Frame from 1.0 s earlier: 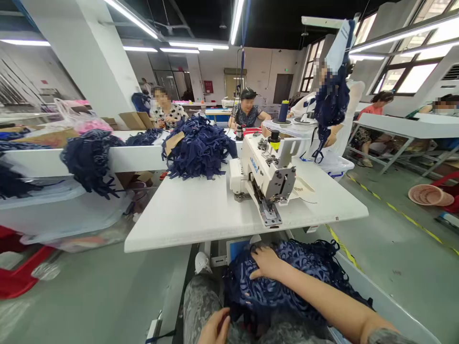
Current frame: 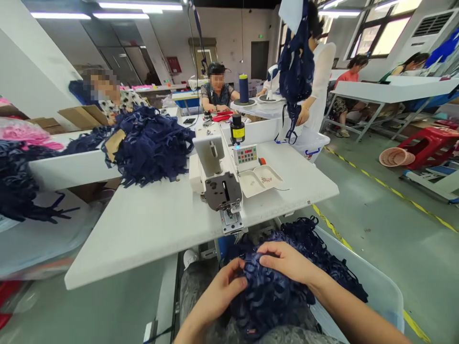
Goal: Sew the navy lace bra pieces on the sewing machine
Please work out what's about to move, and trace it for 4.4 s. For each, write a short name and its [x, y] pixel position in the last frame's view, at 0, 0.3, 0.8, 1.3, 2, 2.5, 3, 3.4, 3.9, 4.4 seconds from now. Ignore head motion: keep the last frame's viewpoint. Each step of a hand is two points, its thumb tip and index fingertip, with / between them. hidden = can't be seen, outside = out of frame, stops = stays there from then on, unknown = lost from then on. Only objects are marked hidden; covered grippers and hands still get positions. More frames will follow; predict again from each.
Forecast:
navy lace bra: [262, 287] [253, 292] [259, 278] [255, 257] [258, 252] [258, 253] [257, 258] [264, 269] [241, 255] [248, 256]
left hand: [246, 280]/[248, 278] [251, 268]/[251, 269] [248, 252]/[250, 249] [222, 251]/[235, 229] [225, 249]/[235, 226] [230, 243]/[237, 226] [226, 248]/[237, 241] [248, 276]/[249, 249] [220, 232]/[223, 224] [232, 240]/[238, 224]
right hand: [258, 260]/[257, 263] [260, 260]/[248, 271] [251, 227]/[248, 229] [235, 206]/[233, 209] [230, 203]/[225, 201] [231, 204]/[227, 201] [284, 269]/[277, 259] [283, 265]/[289, 273] [236, 207]/[235, 205] [234, 202]/[229, 197]

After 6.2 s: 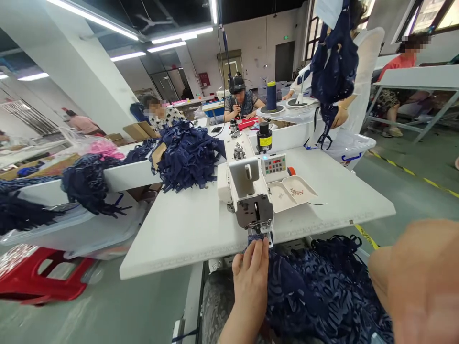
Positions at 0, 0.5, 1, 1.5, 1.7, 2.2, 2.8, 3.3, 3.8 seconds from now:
navy lace bra: [280, 287] [279, 290] [275, 298] [225, 325] [178, 303] [191, 333] stops
navy lace bra: hidden hidden hidden hidden hidden [270, 294] [282, 305] [283, 293] [276, 279]
left hand: [257, 263]/[266, 244] [257, 261]/[268, 242] [264, 275]/[273, 262] [209, 306]/[213, 285] [164, 315]/[161, 289] [232, 299]/[233, 278] [280, 295]/[267, 313] [273, 265]/[273, 266] [248, 264]/[259, 245]

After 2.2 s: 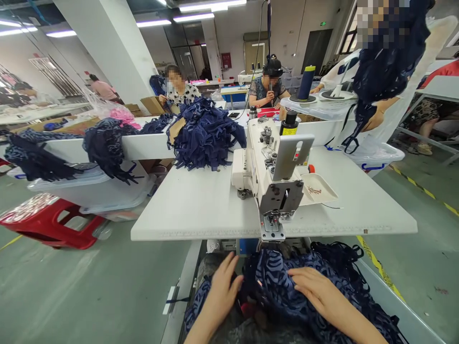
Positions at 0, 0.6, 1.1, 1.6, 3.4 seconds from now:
navy lace bra: [276, 282] [294, 295] [297, 284] [287, 269] [303, 301]
left hand: [235, 278]/[237, 260] [292, 286]/[275, 299] [289, 256]/[288, 257] [260, 249]/[273, 234] [250, 266]/[254, 253]
right hand: [296, 290]/[288, 291] [320, 318]/[306, 311] [297, 236]/[285, 235] [276, 210]/[271, 208] [333, 305]/[347, 321]

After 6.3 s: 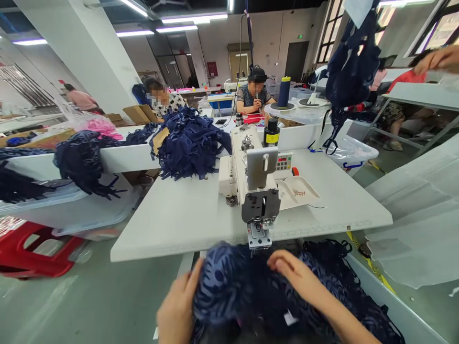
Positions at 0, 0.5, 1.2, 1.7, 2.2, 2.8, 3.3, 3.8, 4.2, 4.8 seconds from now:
navy lace bra: [222, 285] [209, 302] [197, 302] stops
navy lace bra: hidden [273, 292] [291, 302] [275, 282] [277, 274] [280, 269] [289, 275] [293, 326] [270, 285] [269, 272]
left hand: [187, 286]/[199, 258] [209, 332]/[206, 306] [279, 261]/[277, 267] [250, 262]/[260, 242] [258, 260]/[263, 241] [259, 257]/[263, 241] [253, 274]/[263, 270] [284, 283]/[286, 282] [253, 255]/[262, 243] [261, 257]/[264, 239]
right hand: [278, 262]/[271, 265] [280, 288]/[284, 300] [286, 242]/[278, 247] [261, 217]/[255, 216] [259, 215]/[253, 204] [261, 215]/[255, 208] [318, 295]/[316, 291] [282, 275]/[277, 269] [265, 219]/[260, 213] [259, 215]/[254, 201]

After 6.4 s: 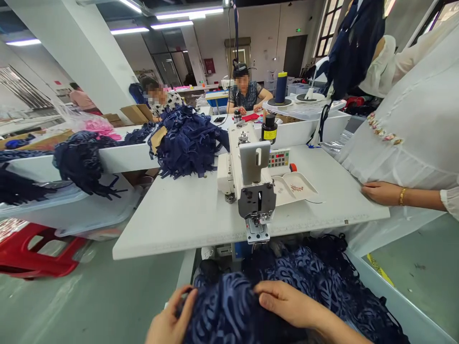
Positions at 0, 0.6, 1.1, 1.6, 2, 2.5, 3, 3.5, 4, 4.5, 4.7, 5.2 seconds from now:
navy lace bra: [224, 311] [197, 293] stops
navy lace bra: hidden [275, 284] [291, 292] [274, 271] [276, 268] [281, 266] [280, 263] [282, 270] [302, 294] [277, 280] [261, 268] [271, 268]
left hand: [192, 296]/[195, 291] [232, 291]/[231, 275] [287, 273]/[295, 268] [250, 252]/[260, 238] [250, 255]/[259, 237] [256, 255]/[260, 234] [255, 256]/[261, 233] [266, 246]/[260, 234] [248, 270]/[253, 264] [259, 257]/[258, 263] [243, 239]/[246, 231] [261, 253]/[265, 237]
right hand: [260, 292]/[256, 301] [281, 290]/[288, 300] [292, 254]/[280, 258] [264, 215]/[265, 217] [260, 215]/[255, 214] [257, 213]/[251, 207] [259, 213]/[253, 204] [271, 241]/[266, 230] [327, 282]/[339, 292] [273, 240]/[276, 243] [266, 218]/[264, 217] [257, 213]/[251, 209]

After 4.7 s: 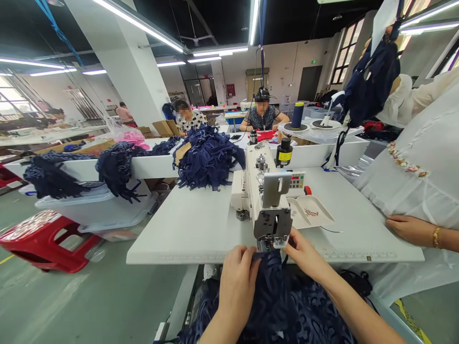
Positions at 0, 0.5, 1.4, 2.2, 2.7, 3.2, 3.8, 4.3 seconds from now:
navy lace bra: [274, 296] [284, 298] [285, 290] [281, 308] [222, 319] [216, 314] stops
navy lace bra: hidden hidden hidden hidden hidden [282, 313] [311, 327] [289, 299]
left hand: [256, 260]/[258, 252] [274, 280]/[278, 262] [273, 275]/[278, 258] [275, 310]/[268, 272] [183, 312]/[196, 281] outside/[204, 328] [310, 305]/[311, 321] [260, 283]/[277, 262]
right hand: [280, 241]/[277, 239] [271, 235]/[264, 229] [272, 236]/[265, 232] [279, 286]/[281, 303] [269, 325]/[270, 339] [296, 313]/[302, 322] [322, 297]/[302, 301] [278, 236]/[275, 238]

